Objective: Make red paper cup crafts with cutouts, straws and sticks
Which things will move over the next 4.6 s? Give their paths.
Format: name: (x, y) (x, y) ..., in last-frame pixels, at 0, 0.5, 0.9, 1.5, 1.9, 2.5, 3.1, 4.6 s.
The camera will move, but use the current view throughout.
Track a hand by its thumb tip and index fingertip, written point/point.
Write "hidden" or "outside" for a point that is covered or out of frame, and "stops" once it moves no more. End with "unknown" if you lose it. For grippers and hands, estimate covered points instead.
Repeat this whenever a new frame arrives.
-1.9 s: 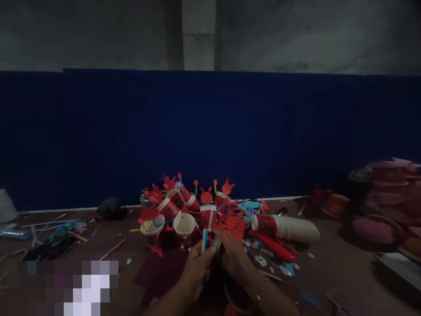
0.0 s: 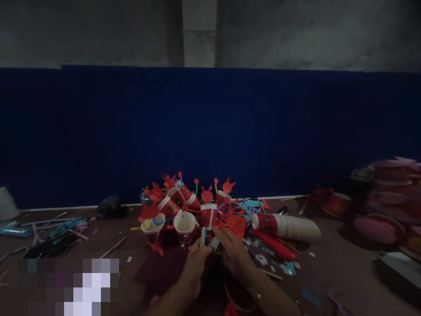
left hand: (213, 249)/(215, 240) (212, 249)/(213, 241) (214, 247)/(215, 238) (212, 247)/(211, 239) (214, 244)/(210, 246) (217, 241)/(214, 244) (216, 242)/(213, 245) (212, 242)/(211, 244)

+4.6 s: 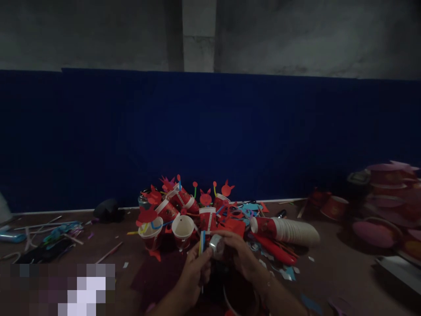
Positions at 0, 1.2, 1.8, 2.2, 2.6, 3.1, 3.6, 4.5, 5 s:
left hand: (211, 246)/(210, 248) (213, 247)/(211, 253) (214, 249)/(211, 255) (216, 251)/(211, 257) (217, 247)/(216, 250) (213, 246)/(211, 251) stops
right hand: (223, 241)/(214, 233) (222, 247)/(218, 241) (224, 248)/(217, 240) (224, 249)/(218, 240) (218, 256)/(213, 245) (220, 253)/(218, 246) (221, 244)/(218, 243) (223, 246)/(219, 241) (221, 243)/(215, 241)

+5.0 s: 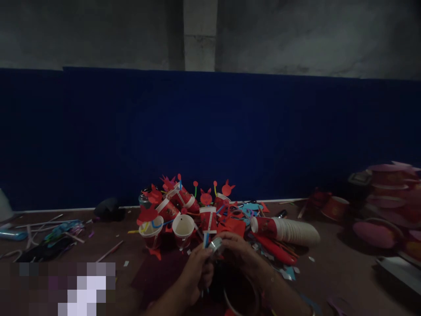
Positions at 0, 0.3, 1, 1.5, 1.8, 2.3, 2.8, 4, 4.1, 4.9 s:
right hand: (221, 243)/(215, 241) (221, 249)/(219, 245) (221, 250)/(217, 244) (219, 251)/(216, 246) (219, 247)/(215, 243) (220, 249)/(217, 244) (218, 256)/(213, 251) (221, 248)/(217, 243) stops

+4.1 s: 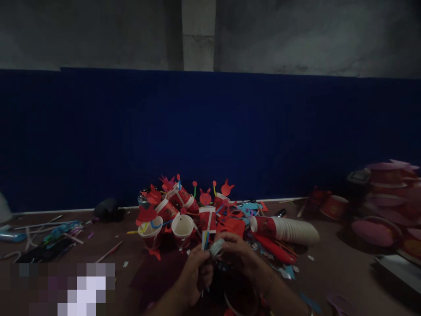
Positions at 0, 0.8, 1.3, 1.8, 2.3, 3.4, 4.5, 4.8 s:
left hand: (211, 251)/(208, 249) (211, 251)/(208, 251) (211, 251)/(206, 253) (214, 246)/(211, 250) (215, 250)/(210, 255) (218, 248)/(214, 238) (214, 245)/(214, 240) (218, 249)/(218, 243)
right hand: (221, 248)/(217, 243) (222, 245)/(217, 243) (220, 247)/(215, 242) (221, 246)/(217, 241) (227, 240)/(224, 240) (219, 245)/(215, 238) (220, 244)/(218, 248) (217, 246)/(221, 251)

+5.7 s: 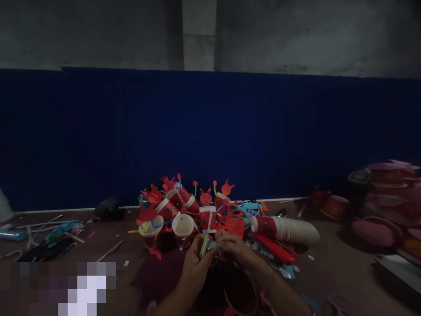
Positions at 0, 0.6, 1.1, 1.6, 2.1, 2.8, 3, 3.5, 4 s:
left hand: (216, 247)/(213, 241) (219, 250)/(217, 238) (212, 242)/(211, 233) (215, 245)/(214, 238) (216, 248)/(217, 241) (214, 244)/(213, 238) (214, 245)/(212, 238) (210, 239)/(211, 237) (210, 239)/(210, 238)

